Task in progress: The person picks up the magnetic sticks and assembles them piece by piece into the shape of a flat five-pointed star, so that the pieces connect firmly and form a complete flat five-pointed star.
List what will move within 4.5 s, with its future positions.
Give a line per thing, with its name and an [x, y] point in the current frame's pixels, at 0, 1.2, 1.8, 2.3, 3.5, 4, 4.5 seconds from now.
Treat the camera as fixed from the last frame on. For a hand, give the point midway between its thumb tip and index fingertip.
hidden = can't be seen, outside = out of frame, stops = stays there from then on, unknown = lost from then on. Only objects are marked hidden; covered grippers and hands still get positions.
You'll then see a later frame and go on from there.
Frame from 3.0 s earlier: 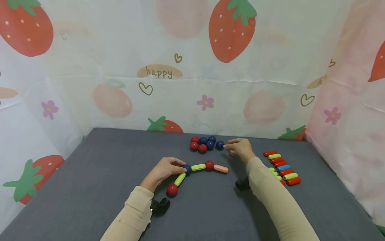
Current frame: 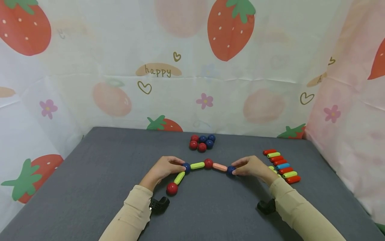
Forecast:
blue magnetic ball: [231, 171] [234, 178] [231, 184] [229, 186] [228, 192] [227, 192] [224, 192]
left hand: [184, 163] [181, 169] [183, 170] [183, 171] [186, 172] [186, 167] [186, 167]
right hand: [227, 166] [219, 167] [217, 171] [213, 166] [213, 167] [212, 167] [211, 151]

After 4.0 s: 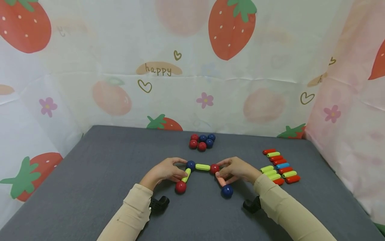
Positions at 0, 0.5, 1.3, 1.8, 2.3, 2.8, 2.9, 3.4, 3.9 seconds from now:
red magnetic ball: [202, 147] [202, 147] [202, 147] [202, 147] [202, 147] [201, 147] [201, 147] [198, 150] [185, 155]
right hand: [212, 166] [211, 151] [205, 137] [205, 139] [202, 140] [199, 142] [199, 143] [199, 146] [191, 145]

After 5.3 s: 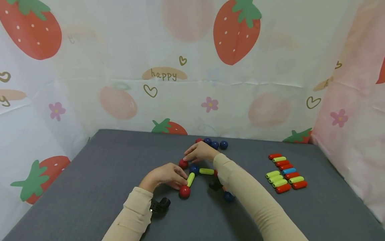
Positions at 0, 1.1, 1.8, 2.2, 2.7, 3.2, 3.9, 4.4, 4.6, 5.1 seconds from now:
red magnetic ball: [183, 164] [202, 168] [209, 203] [207, 210] stops
yellow-green magnetic stick: [273, 174] [273, 174] [273, 174] [273, 174] [273, 174] [273, 174] [273, 174] [270, 172] [270, 171] [247, 168]
right hand: [182, 155] [200, 163] [206, 195] [205, 200] [235, 167] [261, 161] [263, 166] [261, 167] [261, 168] [242, 165]

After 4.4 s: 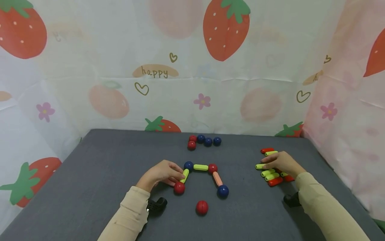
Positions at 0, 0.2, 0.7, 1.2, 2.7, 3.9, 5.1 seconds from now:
red magnetic ball: [202, 208] [202, 208] [202, 208] [202, 208] [202, 208] [208, 200] [207, 194]
yellow-green magnetic stick: [262, 166] [262, 165] [239, 163] [210, 181] [194, 190] stops
right hand: [254, 162] [255, 162] [235, 160] [208, 177] [194, 183] [205, 194] [220, 180]

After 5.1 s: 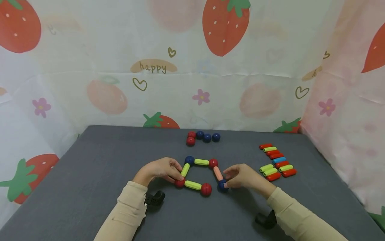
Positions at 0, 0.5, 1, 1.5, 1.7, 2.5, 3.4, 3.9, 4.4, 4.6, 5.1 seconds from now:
yellow-green magnetic stick: [266, 168] [266, 168] [266, 168] [266, 168] [266, 168] [265, 168] [260, 164] [239, 176] [222, 183] [219, 184] [215, 187]
right hand: [219, 175] [215, 178] [217, 176] [250, 155] [258, 157] [257, 161] [255, 160] [236, 171] [221, 178] [218, 179] [213, 182]

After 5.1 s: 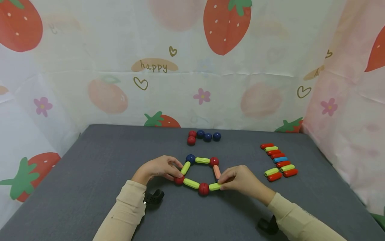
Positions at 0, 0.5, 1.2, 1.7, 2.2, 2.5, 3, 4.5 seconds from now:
blue magnetic ball: hidden hidden [224, 184] [225, 185] [225, 185] [225, 185] [225, 186] [216, 188]
red magnetic ball: [203, 189] [201, 190] [200, 190] [199, 191] [199, 191] [199, 192] [197, 190] [190, 196]
yellow-green magnetic stick: [191, 183] [190, 184] [188, 184] [188, 184] [188, 184] [190, 187] [189, 187] [181, 185]
yellow-green magnetic stick: [215, 187] [214, 187] [213, 190] [213, 190] [213, 190] [214, 191] [212, 188] [203, 192]
left hand: [181, 169] [180, 169] [180, 168] [180, 162] [204, 177] [207, 184] [205, 183] [176, 171]
right hand: [214, 181] [212, 183] [215, 174] [218, 174] [218, 174] [218, 174] [218, 175] [212, 176]

